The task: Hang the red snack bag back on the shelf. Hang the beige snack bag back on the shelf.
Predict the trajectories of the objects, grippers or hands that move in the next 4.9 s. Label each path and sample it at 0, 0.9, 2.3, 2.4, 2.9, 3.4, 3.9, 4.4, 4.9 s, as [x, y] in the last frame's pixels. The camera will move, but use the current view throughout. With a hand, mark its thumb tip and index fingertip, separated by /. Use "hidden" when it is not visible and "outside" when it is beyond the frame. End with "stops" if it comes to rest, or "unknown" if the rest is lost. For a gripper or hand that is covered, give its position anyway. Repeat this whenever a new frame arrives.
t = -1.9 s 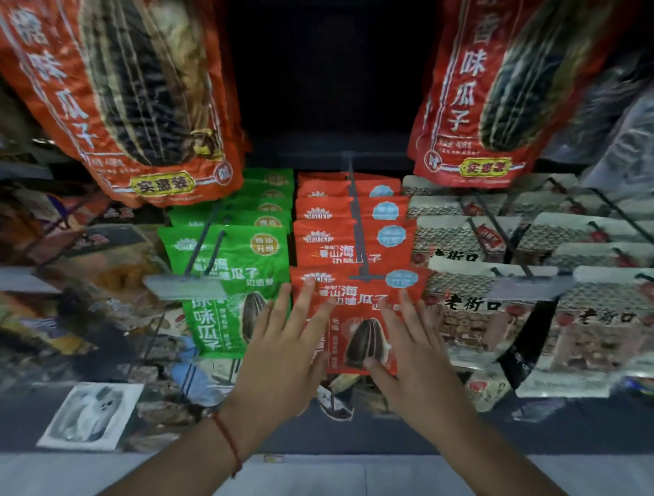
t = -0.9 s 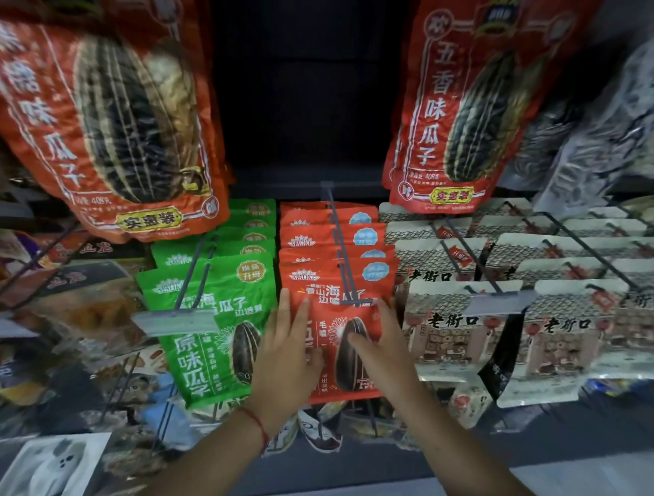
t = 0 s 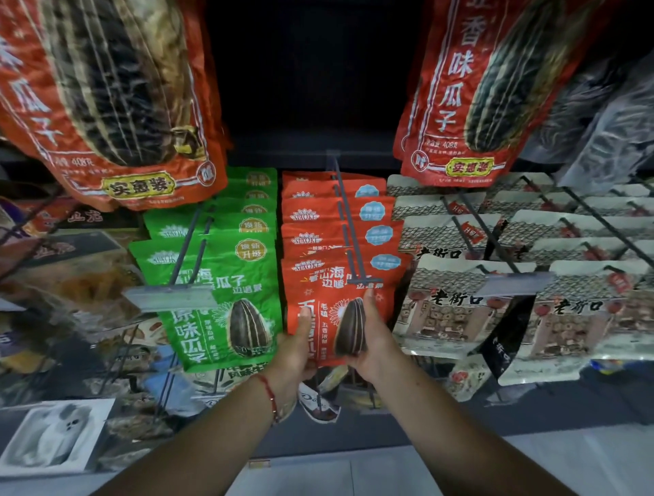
red sunflower seed bag: [335, 315] [321, 311] stops
off-white five-spice seed bag: [455, 307] [455, 307] [470, 300] [467, 297] [447, 288] [441, 290] [444, 288] [433, 291] [433, 291]
off-white cream-flavor seed bag: [567, 320] [567, 320] [567, 320] [567, 320] [567, 320] [567, 320] [567, 320] [567, 320] [590, 322]
left hand: [308, 303]/[312, 327] [379, 371]/[384, 327] [443, 341]/[439, 299] [442, 329]/[441, 284] [422, 311]/[422, 259] [443, 342]/[427, 294] [428, 345]/[433, 308] [533, 390]/[537, 342] outside/[652, 314]
right hand: [361, 284]/[344, 312] [428, 393]/[449, 340] [484, 336]/[490, 284] [478, 328]/[489, 272] [456, 302]/[446, 279] [469, 286]/[447, 310] [456, 307]/[443, 315] [583, 393]/[602, 353] outside

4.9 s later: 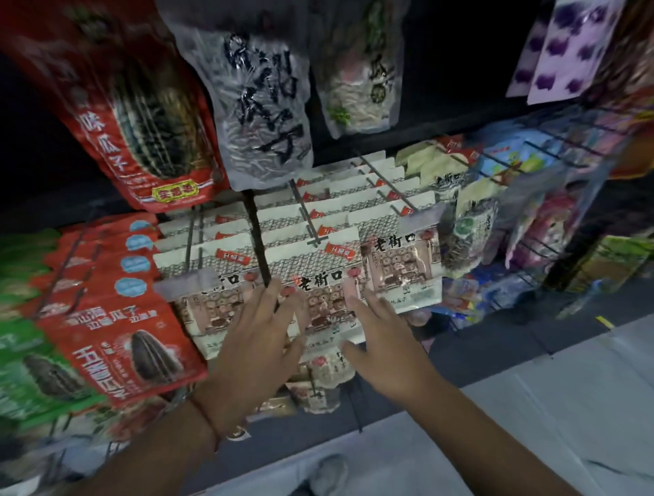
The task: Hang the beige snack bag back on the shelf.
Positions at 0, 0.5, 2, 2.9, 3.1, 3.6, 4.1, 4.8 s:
left hand: [307, 327]/[301, 279] [310, 312]/[304, 269] [314, 320]/[294, 316] [393, 306]/[388, 266] [390, 293]/[381, 251] [394, 289]/[379, 247] [399, 311]/[376, 255] [406, 305]/[397, 263]
right hand: [339, 336]/[348, 287] [328, 289]/[330, 246] [340, 281]/[351, 291] [427, 279]/[429, 228] [432, 271]/[424, 226] [422, 265]/[420, 218] [417, 292]/[418, 232] [425, 271]/[420, 228]

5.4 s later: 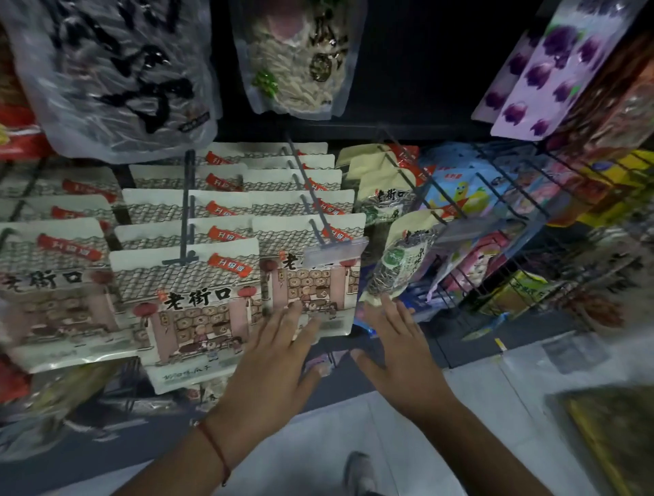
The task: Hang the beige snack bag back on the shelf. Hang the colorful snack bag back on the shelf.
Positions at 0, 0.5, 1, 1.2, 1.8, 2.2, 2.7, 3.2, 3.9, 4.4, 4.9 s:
pale yellow bag of black seeds: [402, 258] [402, 258] [410, 254] [406, 251] [396, 226] [393, 229] [381, 228] [394, 228] [389, 231] stops
left hand: [324, 362]/[318, 317] [421, 322]/[421, 280] [420, 320]/[404, 275] [412, 307]/[397, 266] [401, 257]/[402, 214] [409, 265]/[384, 226] [380, 245]/[377, 256] [417, 270]/[393, 245] [408, 330]/[386, 294] [471, 330]/[460, 293] [483, 303]/[474, 266]
right hand: [352, 345]/[362, 297] [435, 315]/[446, 272] [430, 285]/[442, 236] [427, 280]/[439, 234] [412, 255]/[421, 208] [415, 234]/[425, 219] [428, 210]/[406, 231] [411, 254]/[402, 253] [441, 315]/[435, 283] [494, 306]/[494, 271] [517, 284]/[510, 247]

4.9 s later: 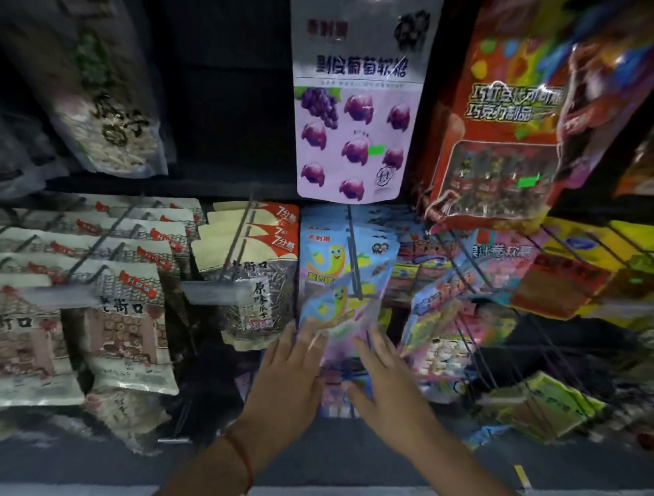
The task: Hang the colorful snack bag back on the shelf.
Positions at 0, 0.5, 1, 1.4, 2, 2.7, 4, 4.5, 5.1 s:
light blue and pink marshmallow bag: [342, 291] [346, 310] [345, 282] [344, 289] [345, 286] [340, 292] stops
colorful candy bag: [437, 312] [437, 312] [437, 312] [437, 312] [437, 312] [437, 312] [437, 293] [424, 268] [421, 273]
left hand: [313, 394]/[317, 343] [320, 360]/[326, 305] [329, 316]/[331, 273] [325, 318]/[299, 283] [329, 295]/[307, 276] [308, 349]/[312, 317] [420, 355]/[418, 308] [417, 304]/[418, 269] [426, 315]/[408, 275]
right hand: [342, 376]/[352, 327] [344, 337]/[357, 297] [345, 303]/[363, 259] [370, 275]/[362, 296] [366, 284]/[366, 292] [321, 345]/[338, 308] [457, 338]/[464, 292] [438, 304]/[444, 269] [457, 262]/[456, 275]

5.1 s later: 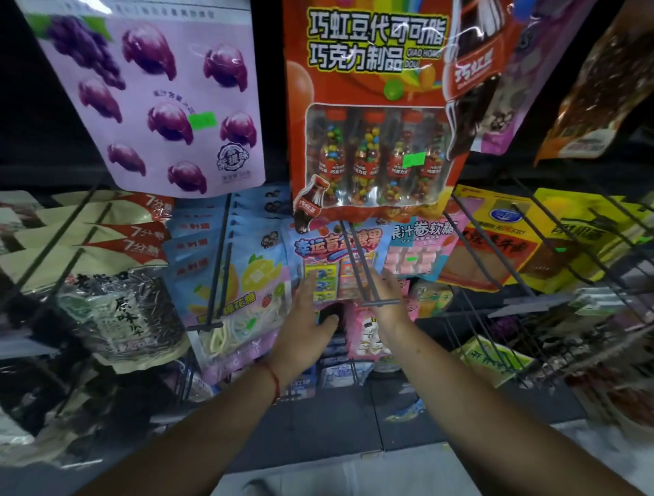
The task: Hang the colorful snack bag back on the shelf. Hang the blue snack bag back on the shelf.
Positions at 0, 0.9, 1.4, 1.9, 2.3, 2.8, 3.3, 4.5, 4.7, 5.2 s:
dark blue candy machine bag: hidden [216, 382] [216, 382] [216, 382] [216, 382] [216, 382] [207, 370] [205, 371] [195, 379] [195, 379]
left hand: [335, 315]/[316, 269] [218, 412]/[218, 363] outside outside [151, 472]/[161, 430] [190, 417]/[186, 389] [202, 393]/[184, 374] [196, 399]/[187, 376] [181, 423]/[173, 394] outside
right hand: [365, 253]/[377, 262] [292, 417]/[301, 366] outside/[145, 476] outside [166, 490]/[184, 438] [205, 438]/[218, 408] [215, 392]/[224, 364] [231, 380]/[246, 363] [226, 408]/[244, 383] outside/[123, 466]

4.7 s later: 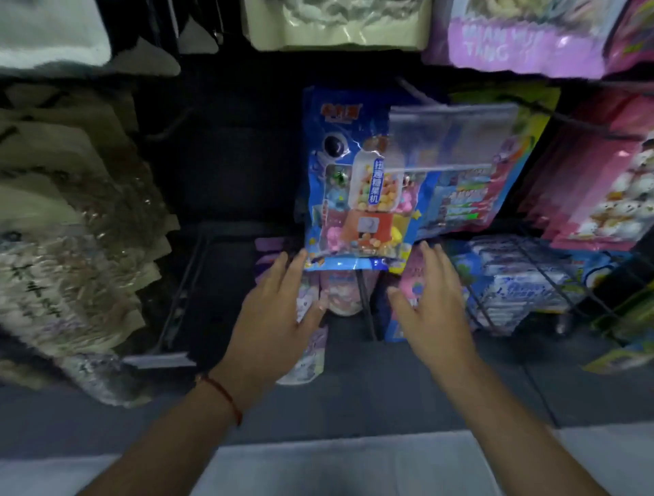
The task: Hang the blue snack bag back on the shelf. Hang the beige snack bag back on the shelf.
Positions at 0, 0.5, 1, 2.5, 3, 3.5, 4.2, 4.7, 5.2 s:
beige seed bag with red seal: [51, 276] [51, 276] [51, 276] [51, 276] [51, 276] [51, 276] [51, 276] [46, 266] [90, 230]
right hand: [391, 285]/[421, 243] [338, 283]/[355, 170] unknown

